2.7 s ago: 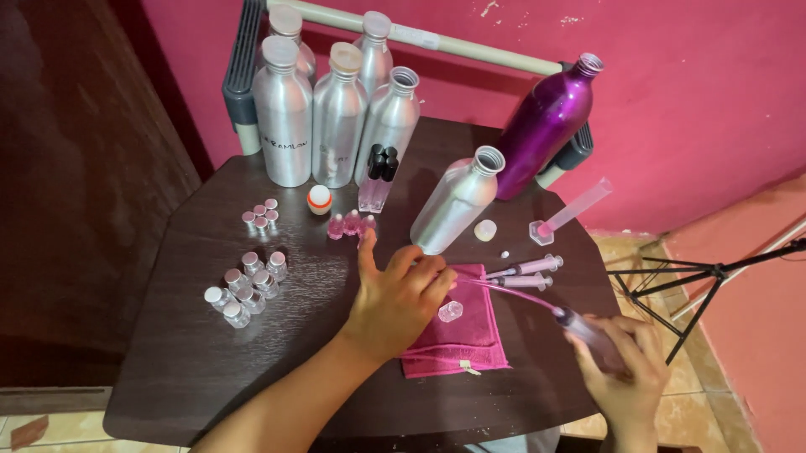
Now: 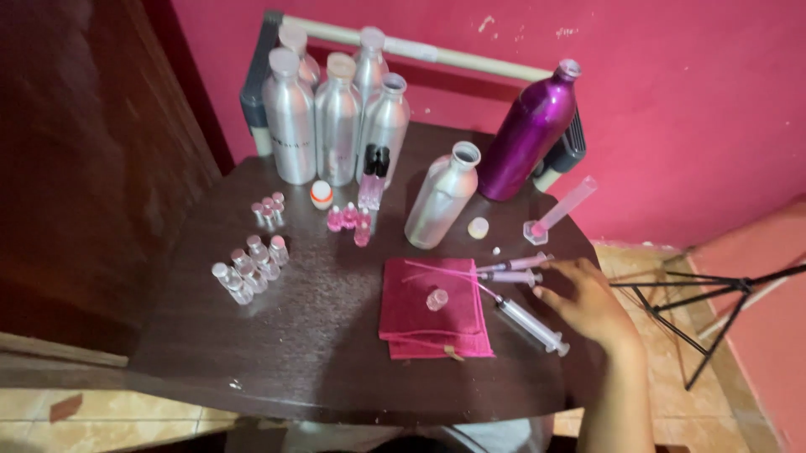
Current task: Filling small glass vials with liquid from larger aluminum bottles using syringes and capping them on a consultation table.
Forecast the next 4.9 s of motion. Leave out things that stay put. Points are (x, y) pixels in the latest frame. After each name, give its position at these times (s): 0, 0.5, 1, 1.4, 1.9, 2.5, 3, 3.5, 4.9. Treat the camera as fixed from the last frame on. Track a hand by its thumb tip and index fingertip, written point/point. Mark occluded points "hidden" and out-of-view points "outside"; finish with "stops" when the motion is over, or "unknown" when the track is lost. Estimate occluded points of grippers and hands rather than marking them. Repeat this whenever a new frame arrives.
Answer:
clear glass vial: (437, 299) (437, 299) (437, 299) (437, 299) (433, 296) (412, 349) (401, 311) (426, 294) (422, 294)
small white roller-ball insert: (496, 250) (496, 250) (496, 250) (496, 250) (496, 250) (496, 250) (496, 250) (496, 250) (427, 291)
right hand: (537, 295)/(542, 268) (526, 294)/(519, 272) (538, 298)/(537, 272) (530, 293)/(533, 269) (573, 277)/(577, 266) (557, 281)/(560, 266) (555, 278)/(559, 263) (512, 252)/(508, 240) (434, 298)/(432, 295)

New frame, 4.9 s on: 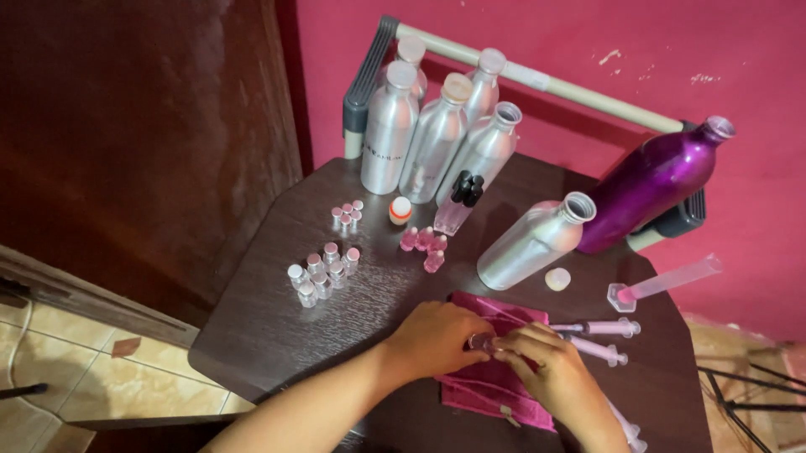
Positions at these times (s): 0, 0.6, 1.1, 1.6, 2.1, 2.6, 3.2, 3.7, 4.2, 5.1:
clear glass vial: (480, 342) (479, 341) (483, 340) (493, 346) (505, 349) (484, 347) (343, 237) (335, 245) (336, 245) hidden
silver vial cap: (336, 215) (336, 214) (314, 195) (488, 340) (489, 343) (465, 342) hidden hidden hidden hidden
left hand: (488, 359)/(488, 337) (337, 219)/(339, 200) (311, 194)/(307, 196) (488, 347)/(488, 342) (492, 364)/(492, 344) (493, 358)/(493, 349) (344, 243)/(346, 227) (357, 245)/(337, 238) (358, 222)/(347, 243) (408, 233)/(392, 216)
right hand: (495, 355)/(494, 350) (478, 353)/(474, 330) (483, 353)/(488, 335) (493, 359)/(487, 333) (502, 358)/(522, 333) (481, 382)/(513, 317) (483, 365)/(496, 301) (499, 355)/(492, 311) stops

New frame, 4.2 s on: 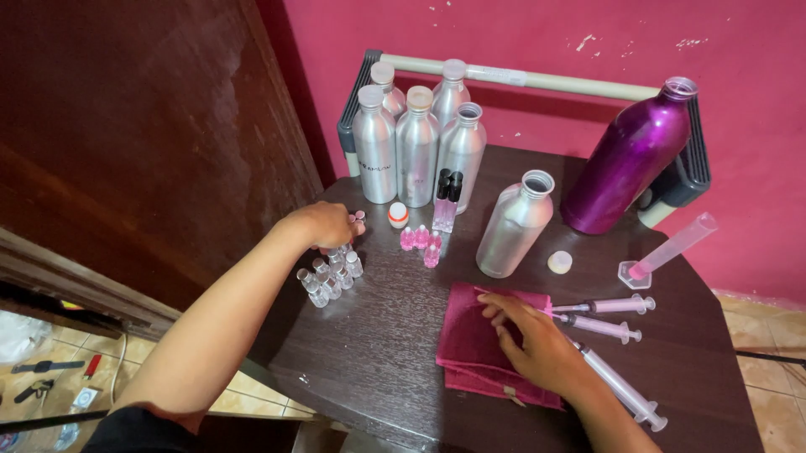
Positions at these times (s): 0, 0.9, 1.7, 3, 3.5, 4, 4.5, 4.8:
vial of pink liquid: (407, 239) (407, 239) (491, 322) hidden hidden hidden (504, 330) (547, 308)
left hand: (354, 227)/(349, 247) (396, 230)/(383, 218) (493, 323)/(488, 324) (497, 296)/(502, 316) (512, 306)/(523, 325) (512, 308)/(520, 325) (484, 282)/(506, 298) (498, 305)/(513, 295)
right hand: (504, 333)/(481, 297) (501, 332)/(480, 298) (488, 340)/(486, 322) (493, 321)/(497, 332) (492, 326)/(496, 340) (493, 326)/(491, 330) (482, 319)/(486, 331) (524, 306)/(536, 303)

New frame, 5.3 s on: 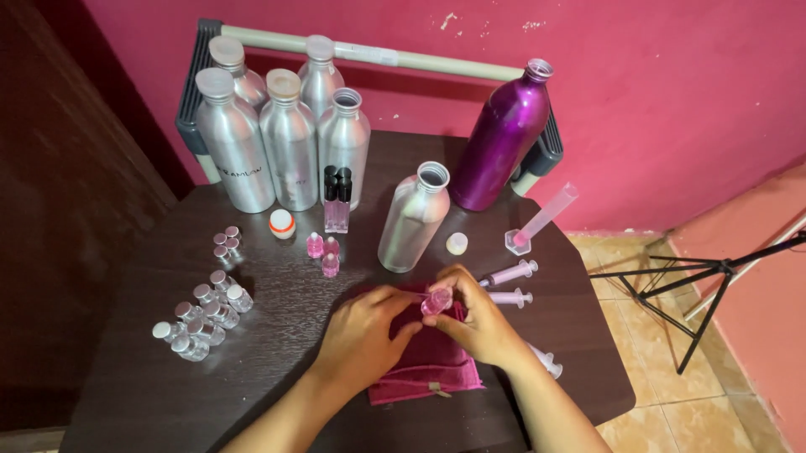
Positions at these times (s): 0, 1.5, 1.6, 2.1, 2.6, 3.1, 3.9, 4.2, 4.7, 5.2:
vial of pink liquid: (436, 302) (412, 312) (413, 311) (413, 310) (415, 318) (417, 319) (417, 322) (422, 318) (410, 320) hidden
small syringe with pink tube: (508, 298) (523, 302) (546, 297) (645, 266) (587, 284) (558, 292) (535, 288) (528, 281) (497, 281) (485, 278)
left hand: (416, 325)/(420, 299) (407, 320)/(416, 303) (408, 323)/(414, 305) (409, 318)/(411, 300) (413, 328)/(414, 308) (416, 331)/(416, 310) (415, 332)/(416, 314) (425, 333)/(422, 309) (436, 339)/(434, 292) (486, 304)/(482, 260)
right hand: (425, 316)/(433, 294) (544, 320)/(534, 301) (564, 311)/(562, 286) (709, 265)/(695, 253) (653, 279)/(635, 282) (635, 280)/(617, 262) (626, 270)/(580, 253) (613, 264)/(582, 254) (566, 268)/(541, 260) (537, 268)/(506, 256)

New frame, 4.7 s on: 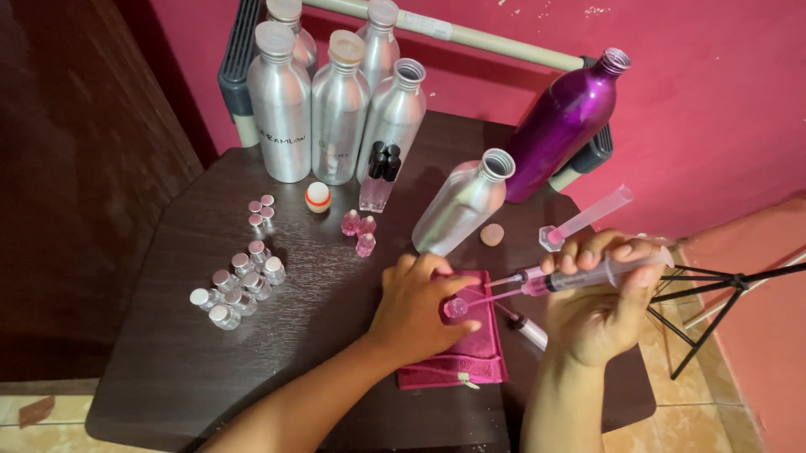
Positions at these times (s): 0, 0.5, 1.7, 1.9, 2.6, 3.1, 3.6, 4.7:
small syringe with pink tube: (577, 278) (560, 273) (537, 274) (538, 275) (545, 269) (643, 267) (712, 309) (796, 180)
left hand: (478, 328)/(478, 280) (550, 299)/(550, 255) (533, 293)/(524, 271) (532, 293)/(523, 274) (541, 291)/(530, 263) (608, 270)/(619, 239) (684, 308)/(671, 282) (431, 345)/(429, 270)
right hand: (646, 271)/(617, 260) (616, 269)/(577, 253) (642, 241)/(605, 233) (662, 238)/(619, 229) (697, 257)/(623, 172) outside/(662, 252) outside/(745, 309) outside

